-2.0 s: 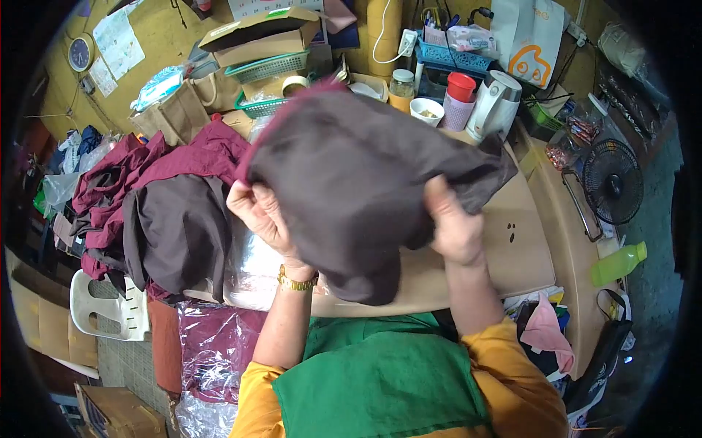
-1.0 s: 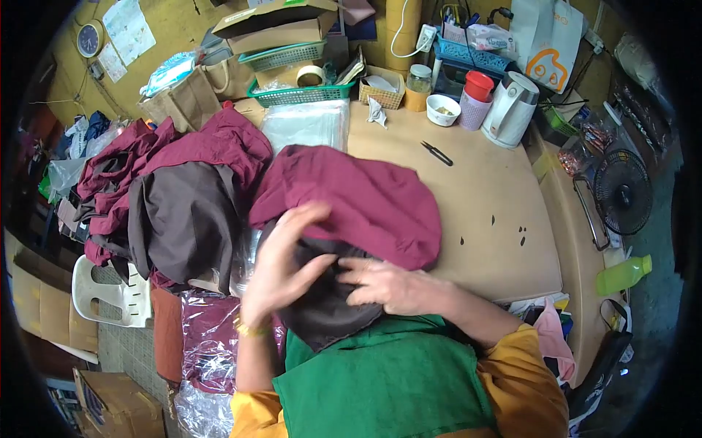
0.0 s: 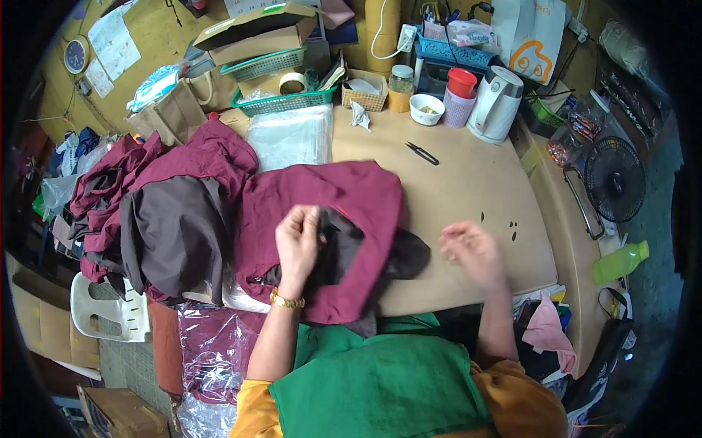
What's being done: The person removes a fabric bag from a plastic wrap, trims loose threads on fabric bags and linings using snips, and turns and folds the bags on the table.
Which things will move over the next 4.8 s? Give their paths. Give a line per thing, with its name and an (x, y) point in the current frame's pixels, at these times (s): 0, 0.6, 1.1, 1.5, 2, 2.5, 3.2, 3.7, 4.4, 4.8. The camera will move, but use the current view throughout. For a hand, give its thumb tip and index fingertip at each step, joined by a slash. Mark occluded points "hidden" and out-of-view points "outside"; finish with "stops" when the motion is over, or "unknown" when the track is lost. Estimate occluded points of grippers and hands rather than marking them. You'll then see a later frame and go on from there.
maroon fabric bag with dark gray lining: (335, 230) (341, 227) (338, 243) (345, 231) (352, 234) (352, 237) (336, 239) (322, 230) (346, 224) (388, 217)
left hand: (328, 215)/(330, 220) (377, 270)/(357, 254) (302, 227)/(315, 211) (385, 293)/(392, 275) (360, 269)/(357, 258) (364, 272)/(355, 267) (342, 275)/(344, 264) (399, 284)/(404, 274) (333, 249)/(349, 240) (414, 296)/(422, 277)
right hand: (436, 256)/(428, 240) (394, 259)/(398, 257) (389, 290)/(397, 244) (399, 299)/(402, 264) (424, 281)/(430, 272) (413, 288)/(424, 279) (394, 297)/(398, 281) (354, 253)/(350, 235) (353, 319)/(344, 281) (347, 212)/(351, 179)

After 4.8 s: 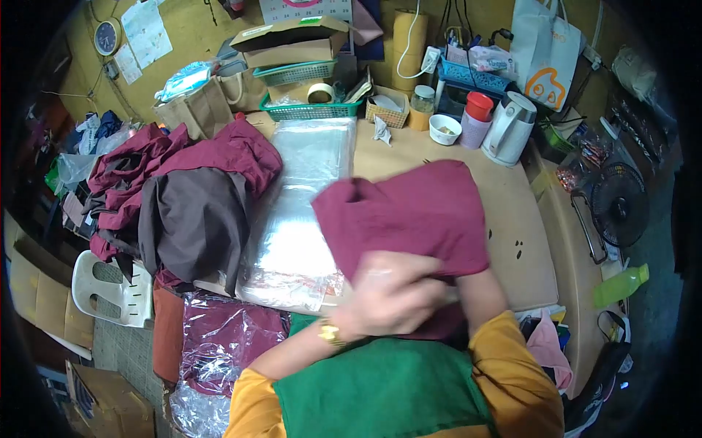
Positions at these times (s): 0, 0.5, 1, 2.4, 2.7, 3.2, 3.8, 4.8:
maroon fabric bag with dark gray lining: (406, 221) (419, 261) (420, 260) (358, 211) (361, 222) (364, 221) (372, 221) (383, 216)
left hand: (426, 291)/(435, 273) (349, 274)/(354, 255) (356, 271)/(356, 271) (349, 274)/(333, 254) (347, 277)/(341, 263) (348, 294)/(341, 287) (332, 286)/(323, 288) (346, 296)/(335, 271)
right hand: (367, 216)/(373, 187) (369, 296)/(365, 265) (377, 289)/(375, 259) (388, 241)/(389, 225) (403, 310)/(399, 280) (427, 251)/(432, 242) (336, 299)/(339, 285) (347, 289)/(355, 288)

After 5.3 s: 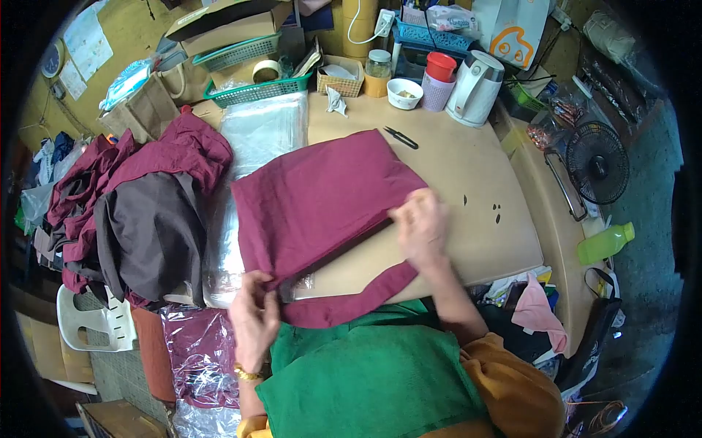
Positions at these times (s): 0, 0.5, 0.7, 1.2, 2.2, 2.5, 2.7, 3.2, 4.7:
maroon fabric bag with dark gray lining: (324, 206) (304, 195) (313, 189) (307, 189) (311, 184) (315, 185) (317, 189) (315, 187) (311, 194)
left hand: (273, 292)/(270, 277) (382, 266)/(367, 245) (379, 239)/(369, 236) (363, 214)/(352, 223) (374, 226)/(358, 228) (355, 264)/(340, 260) (333, 278)/(318, 278) (333, 262)/(318, 258) (319, 247)/(309, 250)
right hand: (390, 216)/(398, 215) (395, 202)/(404, 216) (402, 191)/(407, 215) (375, 224)/(376, 235) (380, 212)/(373, 222) (390, 203)/(381, 197) (391, 201)/(385, 192) (357, 238)/(350, 220) (336, 276)/(329, 254)

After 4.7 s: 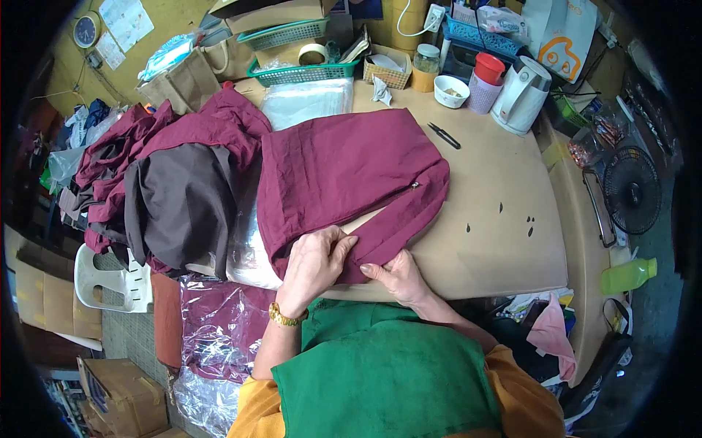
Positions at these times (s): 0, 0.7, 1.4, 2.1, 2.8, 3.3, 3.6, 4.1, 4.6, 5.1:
maroon fabric bag with dark gray lining: (349, 181) (346, 181) (342, 185) (342, 187) (349, 187) (352, 186) (358, 176) (365, 171) (363, 167) (370, 170)
left hand: (351, 235)/(341, 237) (347, 244)/(335, 239) (382, 236)/(362, 229) (396, 206)/(378, 218) (389, 241)/(370, 243) (370, 261)/(351, 261) (355, 252)/(341, 250) (353, 242)/(346, 242) (315, 239)/(341, 228) (319, 230)/(350, 225)
right hand: (364, 266)/(359, 244) (382, 244)/(378, 254) (410, 225)/(403, 215) (411, 223)/(398, 217) (413, 206)/(407, 195) (416, 196)/(410, 192) (386, 229)/(382, 208) (382, 318)/(381, 298) (400, 223)/(412, 231) (350, 243)/(364, 228)

